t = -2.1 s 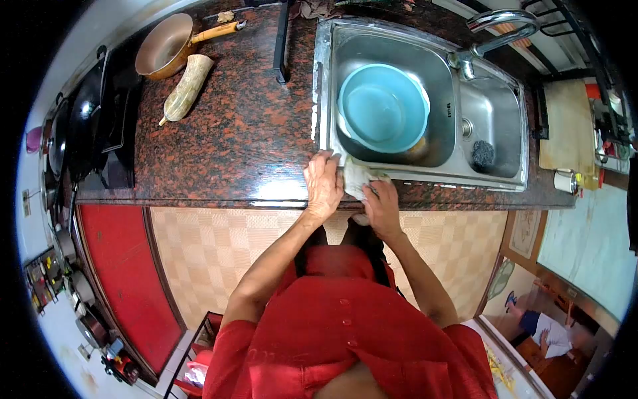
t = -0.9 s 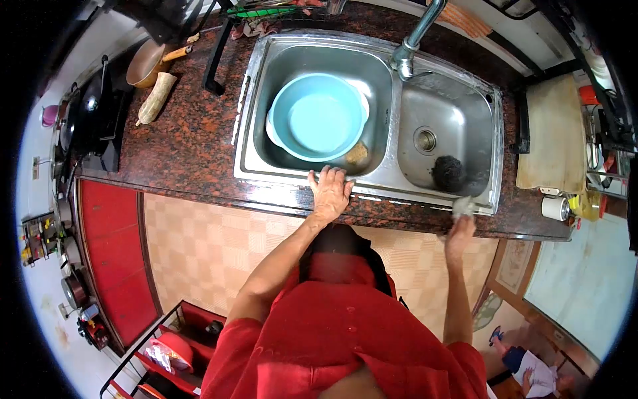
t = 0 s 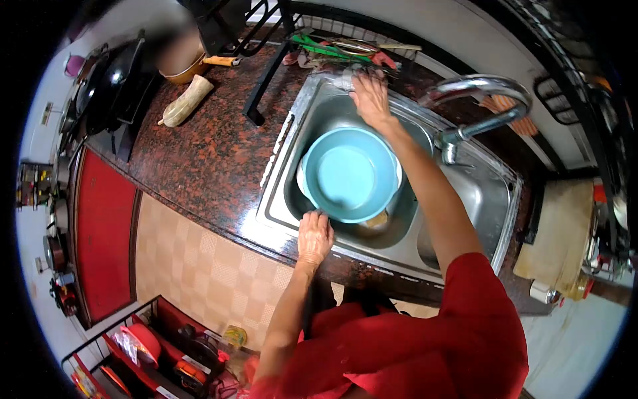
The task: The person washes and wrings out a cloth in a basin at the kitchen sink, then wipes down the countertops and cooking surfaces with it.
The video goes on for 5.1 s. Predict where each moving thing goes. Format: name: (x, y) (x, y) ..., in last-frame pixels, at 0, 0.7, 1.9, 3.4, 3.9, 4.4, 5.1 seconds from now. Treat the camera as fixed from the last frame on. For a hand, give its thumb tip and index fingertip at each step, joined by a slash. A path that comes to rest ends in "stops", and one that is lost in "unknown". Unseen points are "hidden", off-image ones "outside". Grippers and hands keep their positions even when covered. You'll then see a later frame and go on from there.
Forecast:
white striped dishcloth: (354, 78) (428, 116) (477, 197) (522, 206) (502, 260) (500, 289) (520, 273)
left hand: (327, 226)/(325, 216) (328, 225)/(325, 219) (374, 234)/(374, 230) (415, 245)/(407, 240) (416, 247)/(407, 240) (417, 248)/(406, 241) (467, 290)/(461, 282)
right hand: (355, 91)/(354, 79) (421, 112)/(427, 110) (483, 187)/(485, 180) (514, 215)/(518, 207) (500, 270)/(505, 259) (496, 302)/(501, 291) (521, 278)/(527, 270)

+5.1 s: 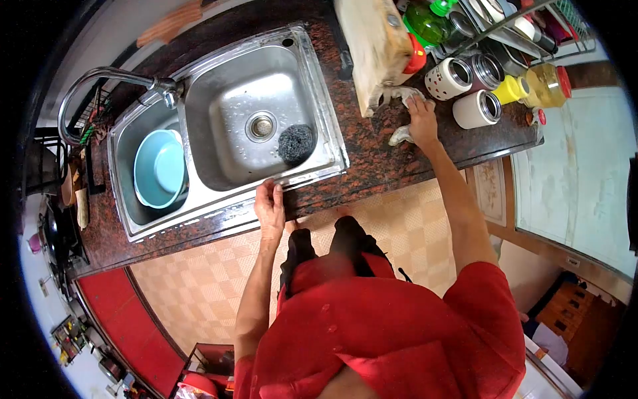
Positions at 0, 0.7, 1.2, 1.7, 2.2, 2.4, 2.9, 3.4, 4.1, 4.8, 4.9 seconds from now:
white striped dishcloth: (406, 110) (350, 169) (260, 200) (184, 216) (165, 214) (139, 198) (119, 190) (118, 180) (110, 170) (109, 164) (108, 162)
left hand: (276, 186)/(270, 181) (284, 190)/(278, 182) (239, 200)/(253, 187) (158, 220)/(162, 207) (150, 221)/(150, 211) (118, 209)/(119, 207) (116, 186)/(120, 183) (114, 179)/(114, 175) (103, 158)/(106, 153) (101, 151)/(104, 146) (101, 152)/(105, 146)
right hand: (415, 115)/(410, 99) (353, 182)/(349, 169) (268, 183)/(255, 177) (207, 194)/(202, 186) (171, 178)/(171, 173) (160, 161)/(159, 163) (156, 132)/(167, 128) (167, 94)/(169, 96) (171, 96)/(173, 99) stops

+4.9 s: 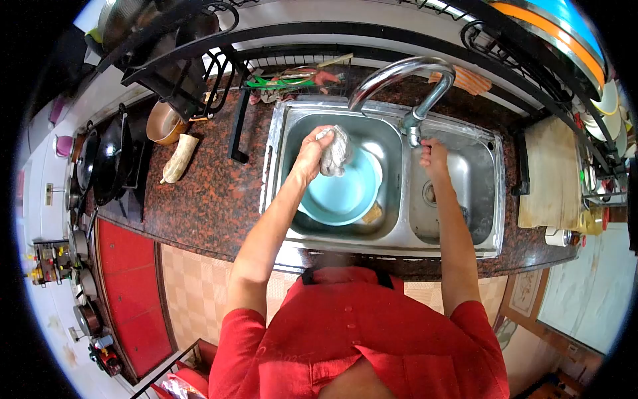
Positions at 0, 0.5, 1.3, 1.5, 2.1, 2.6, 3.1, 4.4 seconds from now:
white striped dishcloth: (335, 151) (340, 151) (353, 154) (362, 156) (356, 180) (352, 160) (342, 161) (355, 168)
chrome gooseneck faucet spout: (419, 64) (419, 64) (419, 78) stops
left hand: (333, 132)/(337, 129) (338, 130)/(340, 128) (359, 133)/(362, 132) (358, 132)/(363, 130) (346, 138)/(358, 141) (337, 125)/(355, 141) (338, 134)/(354, 149) (346, 141)/(360, 152)
right hand: (427, 141)/(425, 142) (428, 140)/(424, 143) (390, 96)/(363, 96) (384, 124)/(366, 130) (342, 130)/(347, 138) (345, 143)/(348, 140) (326, 166)/(337, 158) (360, 136)/(364, 141)

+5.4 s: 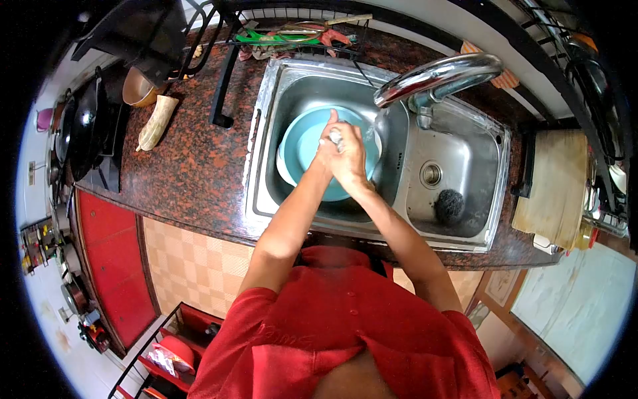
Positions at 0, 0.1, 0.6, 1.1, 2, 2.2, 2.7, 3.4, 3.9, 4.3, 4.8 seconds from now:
white striped dishcloth: (337, 140) (339, 139) (347, 139) (349, 134) (360, 148) (358, 150) (357, 146) (365, 170) (348, 176) (345, 166) (356, 179)
left hand: (337, 116)/(349, 129) (341, 119)/(351, 129) (331, 131)/(330, 138) (333, 132)/(327, 131) (358, 129)/(366, 135) (365, 141)/(369, 147) (363, 160)/(355, 155) (373, 164)/(378, 177) (365, 187)/(360, 194) (356, 172)/(355, 172) (361, 189)/(355, 197)
right hand: (336, 130)/(340, 125) (339, 125)/(344, 121) (366, 125)/(364, 124) (358, 122)/(356, 116) (368, 124)/(356, 120) (361, 123)/(342, 113) (354, 132)/(350, 127) (415, 144)/(410, 134) (336, 161)/(324, 154) (327, 141)/(329, 151) (361, 158)/(351, 164)

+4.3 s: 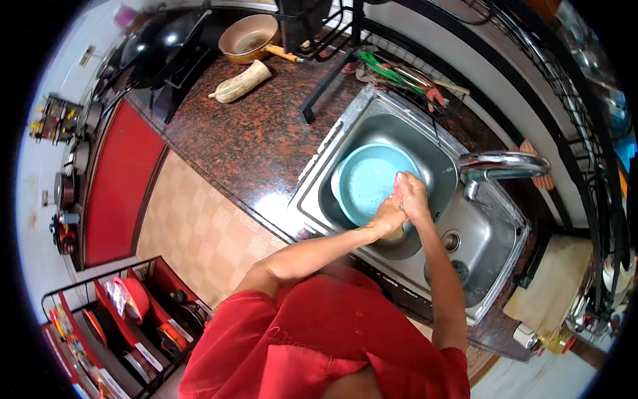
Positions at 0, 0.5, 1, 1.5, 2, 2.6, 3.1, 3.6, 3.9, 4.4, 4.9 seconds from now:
white striped dishcloth: (401, 202) (401, 218) (373, 220) (355, 258) (287, 240) (241, 175) (215, 165) (177, 138) (170, 133) (140, 118) (131, 104)
left hand: (408, 212)/(404, 211) (403, 228)/(393, 233) (379, 199)/(382, 206) (353, 243)/(359, 237) (264, 226)/(272, 218) (236, 189)/(227, 175) (201, 188)/(199, 176) (169, 158)/(169, 148) (157, 147)/(158, 140) (133, 150)/(133, 145) (109, 140)/(111, 135)
right hand: (397, 176)/(394, 185) (412, 202)/(401, 204) (373, 264)/(371, 254) (373, 254)/(365, 244) (289, 231)/(284, 230) (244, 173)/(257, 146) (211, 181)/(206, 163) (172, 153)/(169, 136) (164, 145)/(162, 131) (138, 119)/(136, 111) (128, 106)/(128, 97)

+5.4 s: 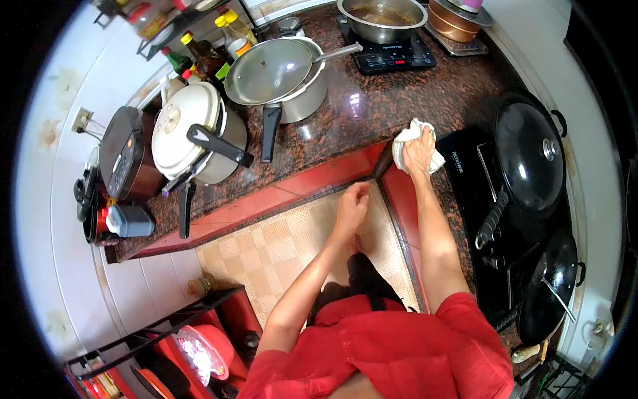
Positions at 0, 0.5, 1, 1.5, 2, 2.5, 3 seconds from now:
white striped dishcloth: (417, 148) (364, 133) (342, 69) (361, 93) (437, 99) (317, 141) (224, 220)
left hand: (364, 198)/(367, 187) (338, 160)/(341, 152) (326, 145)/(328, 144) (333, 143)/(332, 145) (335, 140)/(335, 137) (286, 188)/(289, 186) (215, 224)/(220, 221)
right hand: (409, 138)/(422, 127) (352, 139)/(354, 117) (329, 65)/(330, 49) (352, 92)/(352, 77) (426, 83)/(445, 85) (293, 150)/(302, 132) (220, 215)/(221, 215)

